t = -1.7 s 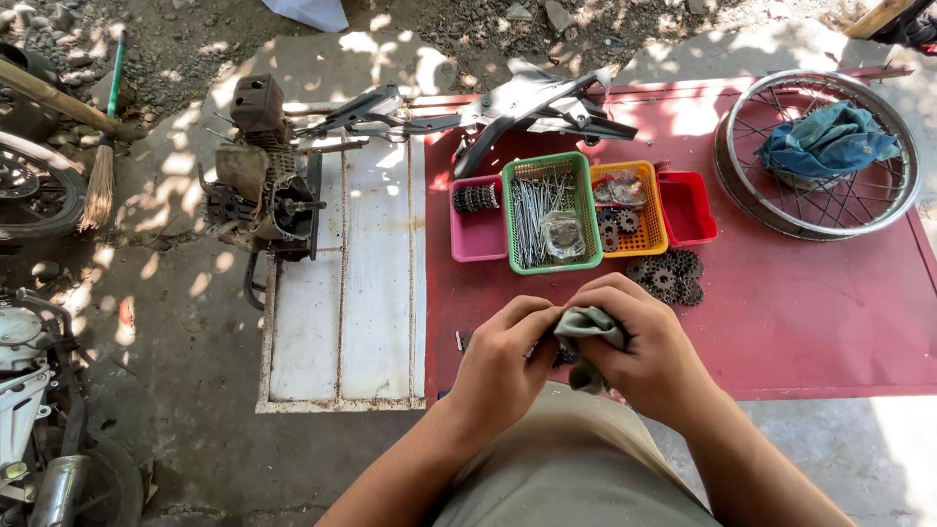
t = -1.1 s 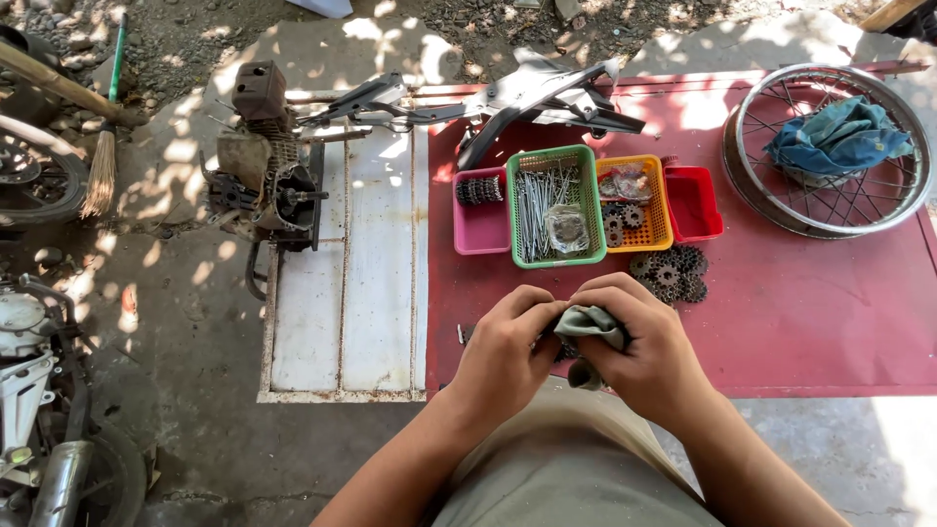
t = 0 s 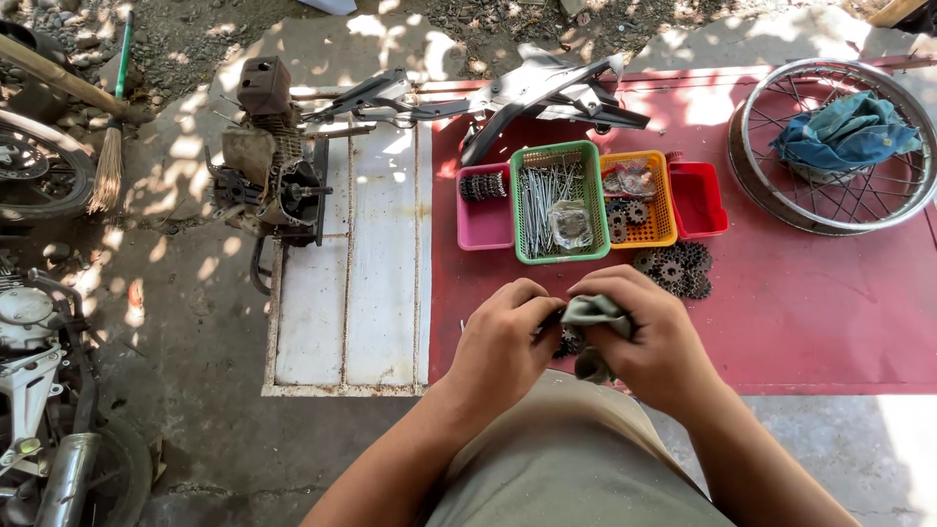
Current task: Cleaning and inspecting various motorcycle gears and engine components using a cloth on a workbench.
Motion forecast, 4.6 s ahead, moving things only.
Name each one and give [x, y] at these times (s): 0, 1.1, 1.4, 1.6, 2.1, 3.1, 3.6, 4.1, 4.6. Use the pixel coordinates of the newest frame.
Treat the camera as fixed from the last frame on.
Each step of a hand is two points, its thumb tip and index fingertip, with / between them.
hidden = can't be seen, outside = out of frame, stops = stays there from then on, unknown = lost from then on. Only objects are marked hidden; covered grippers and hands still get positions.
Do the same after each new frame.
gray-green cloth: [596, 324] [607, 314] [592, 330] [585, 316] [585, 330] [615, 313] [608, 304] [587, 303] [583, 311]
dark metal sprocket: [552, 321] [555, 319] [554, 326] [560, 321] [563, 333] [561, 305] [566, 306] [561, 309] [557, 307]
left hand: [558, 326]/[562, 309] [562, 322]/[567, 309] [561, 329]/[568, 311] [559, 328]/[563, 315] [561, 357]/[560, 336] [560, 316]/[569, 294] [564, 317]/[568, 297] [554, 329]/[561, 301] [550, 323]/[550, 318]
right hand: [586, 331]/[570, 297] [601, 304]/[575, 283] [585, 335]/[567, 306] [581, 317]/[560, 296] [583, 335]/[571, 323] [612, 302]/[591, 280] [601, 287]/[584, 277] [580, 295]/[566, 286] [578, 318]/[557, 289]

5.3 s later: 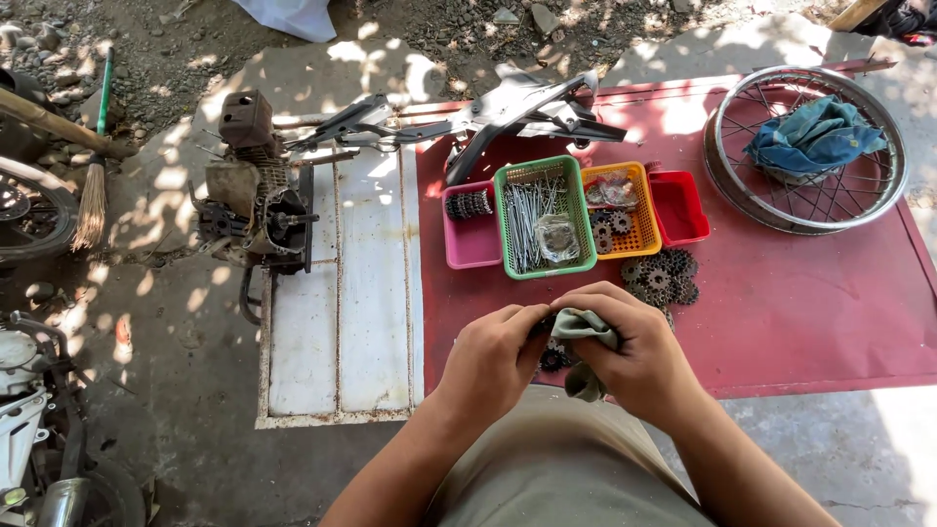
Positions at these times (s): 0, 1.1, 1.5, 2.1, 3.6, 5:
gray-green cloth: [584, 338] [577, 319] [576, 340] [624, 332] [577, 329] [579, 328]
dark metal sprocket: [543, 325] [554, 323] [557, 325] [563, 328] [552, 337] hidden
left hand: [545, 335]/[553, 311] [544, 344]/[547, 323] [541, 342]/[544, 326] [558, 337]/[565, 319] [552, 350]/[553, 332] [549, 355]/[550, 347]
right hand: [574, 341]/[550, 310] [563, 329]/[549, 300] [568, 350]/[545, 321] [614, 320]/[598, 303] [577, 342]/[564, 322] [567, 343]/[555, 326]

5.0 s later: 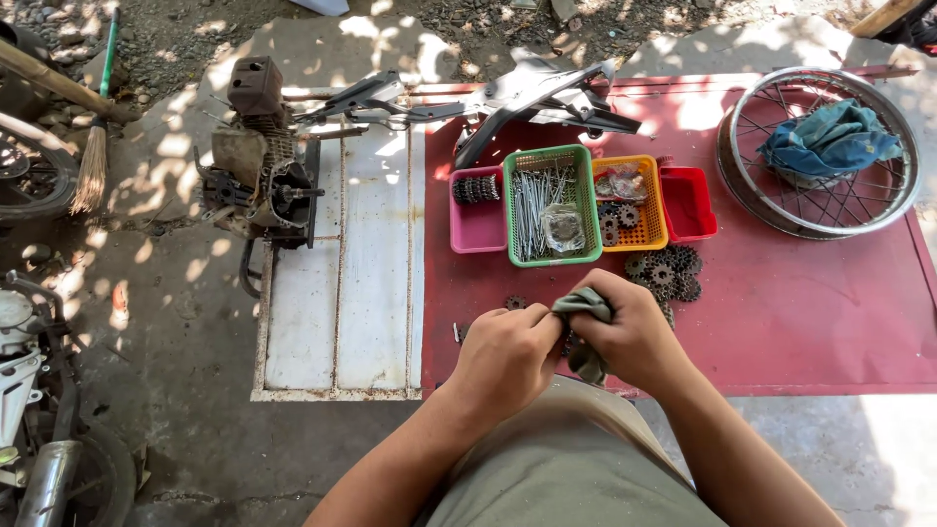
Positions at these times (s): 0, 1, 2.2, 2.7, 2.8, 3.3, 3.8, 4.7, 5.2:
gray-green cloth: [583, 318] [589, 328] [588, 319] [582, 328] [587, 325] [598, 344] [599, 343] [592, 326] [602, 331]
left hand: [551, 344]/[553, 336] [559, 327]/[567, 305] [552, 331]/[555, 322] [551, 328]/[557, 325] [563, 329]/[564, 319] [564, 338]/[571, 323] [559, 331]/[564, 322] [565, 328]/[563, 308] [559, 320]/[572, 307]
right hand: [569, 332]/[558, 315] [590, 311]/[566, 297] [583, 310]/[556, 297] [576, 331]/[571, 320] [584, 330]/[563, 314] [593, 352]/[567, 325] [592, 349]/[569, 315] [592, 312]/[573, 302] [592, 336]/[569, 303]

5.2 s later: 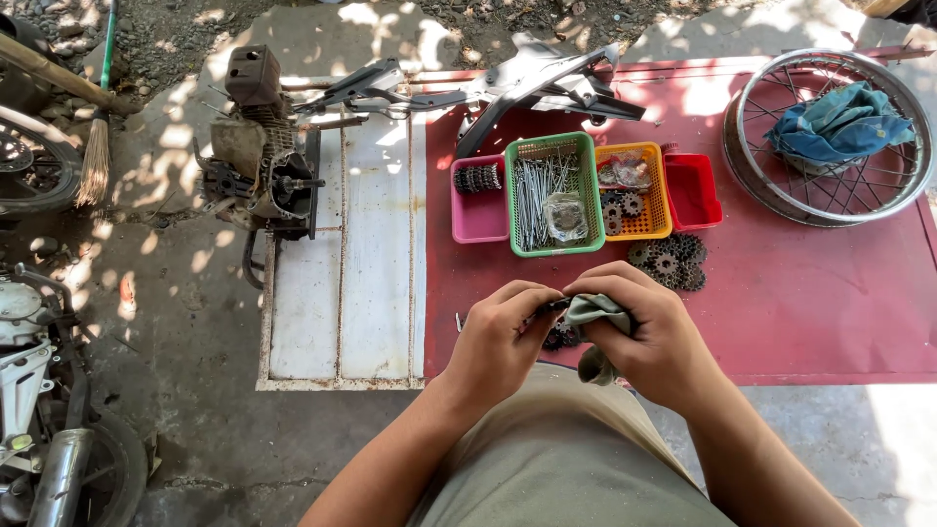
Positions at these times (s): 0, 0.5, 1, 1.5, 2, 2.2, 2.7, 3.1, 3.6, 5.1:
gray-green cloth: [597, 321] [607, 318] [603, 298] [582, 307] [584, 320] [595, 315] [578, 322] [597, 319] stops
dark metal sprocket: [555, 307] [560, 300] [570, 301] [569, 306] [568, 312] [567, 315] [569, 313] [570, 310] hidden [568, 335]
left hand: [554, 310]/[567, 297] [546, 308]/[558, 295] [549, 318]/[557, 299] [542, 325]/[555, 300] [556, 316]/[560, 312] [568, 318]/[566, 295] [556, 314]/[561, 299] [560, 311]/[569, 292] [563, 320]/[570, 307] [572, 332]/[570, 319]
right hand: [587, 326]/[563, 293] [600, 314]/[574, 277] [603, 281]/[575, 257] [580, 302]/[550, 278] [575, 320]/[554, 296] [590, 295]/[565, 278] [577, 327]/[554, 297] [596, 309]/[572, 297] [591, 322]/[568, 299] [594, 307]/[566, 287]

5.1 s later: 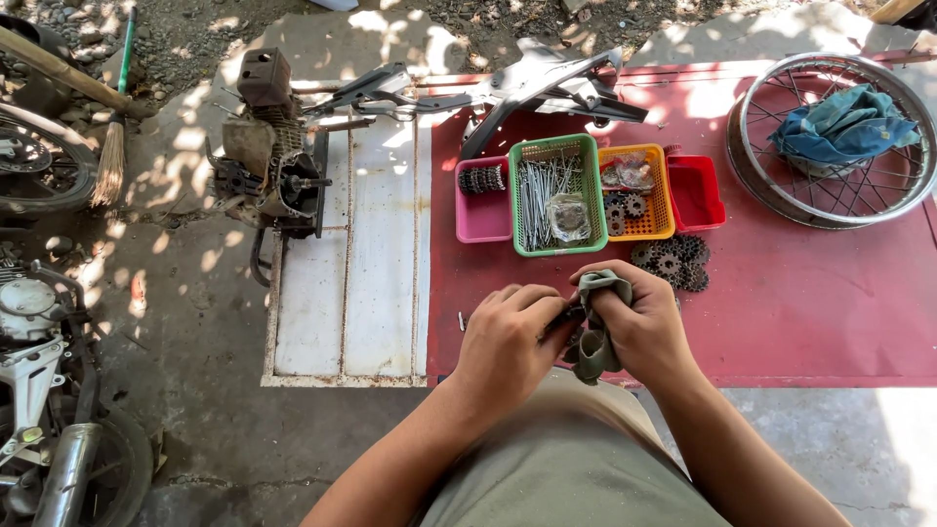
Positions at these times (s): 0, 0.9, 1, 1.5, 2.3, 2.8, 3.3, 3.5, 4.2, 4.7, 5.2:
gray-green cloth: [597, 318] [583, 294] [552, 318] [581, 263] [509, 190] [513, 188] [516, 186] [522, 231] [520, 288] [537, 255] [482, 209]
dark metal sprocket: [562, 318] [553, 296] [552, 286] [550, 249] [516, 169] [505, 145] [483, 139] stops
rusty metal sprocket: hidden hidden hidden hidden [503, 227] [503, 227] [503, 227] [503, 227] [496, 228] [490, 230] [485, 204]
left hand: [572, 323]/[570, 310] [545, 301]/[558, 298] [547, 299]/[563, 296] [530, 272]/[545, 266] [507, 166]/[504, 181] [514, 173]/[516, 178] [496, 183]/[497, 185] [491, 235]/[493, 241] [509, 278]/[500, 260] [484, 228]/[497, 227] [471, 201]/[496, 198]
right hand: [595, 299]/[567, 279] [571, 293]/[578, 240] [548, 321]/[539, 264] [585, 252]/[579, 235] [503, 188]/[504, 184] [510, 179]/[513, 178] [509, 188]/[515, 179] [524, 225]/[529, 217] [521, 263]/[529, 284] [536, 247]/[542, 243] [481, 228]/[472, 216]

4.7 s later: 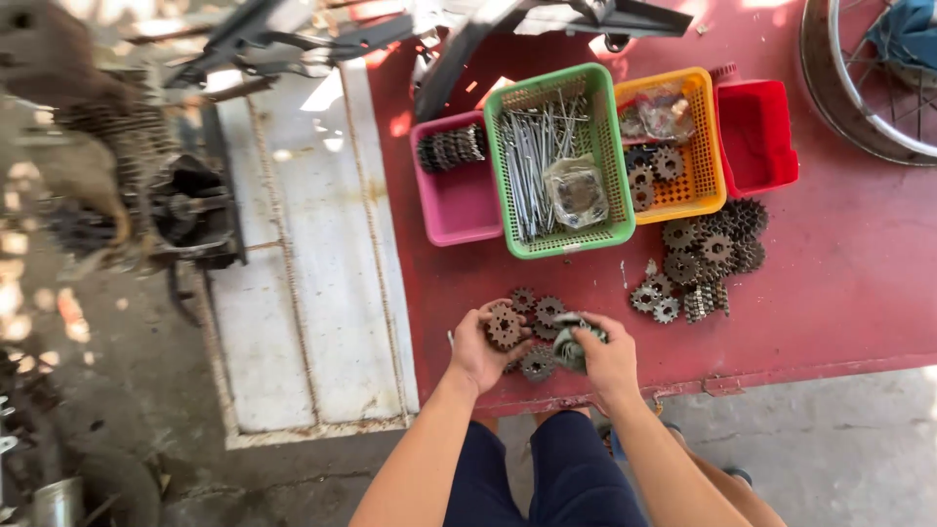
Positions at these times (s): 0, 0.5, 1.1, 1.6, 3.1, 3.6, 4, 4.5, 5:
gray-green cloth: [575, 341] [505, 405] [519, 456] [491, 489] outside outside outside outside outside
rusty metal sprocket: [502, 326] [509, 396] [511, 477] [510, 489] [528, 516] outside outside hidden hidden
left hand: [490, 311]/[508, 300] [476, 355]/[522, 351] [477, 410]/[518, 381] [455, 413]/[510, 358] [461, 410]/[571, 386] [477, 460]/[577, 433] outside outside outside
right hand: [573, 330]/[578, 315] [509, 445]/[488, 418] [531, 451]/[522, 424] outside/[482, 507] outside outside/[574, 526] outside outside outside

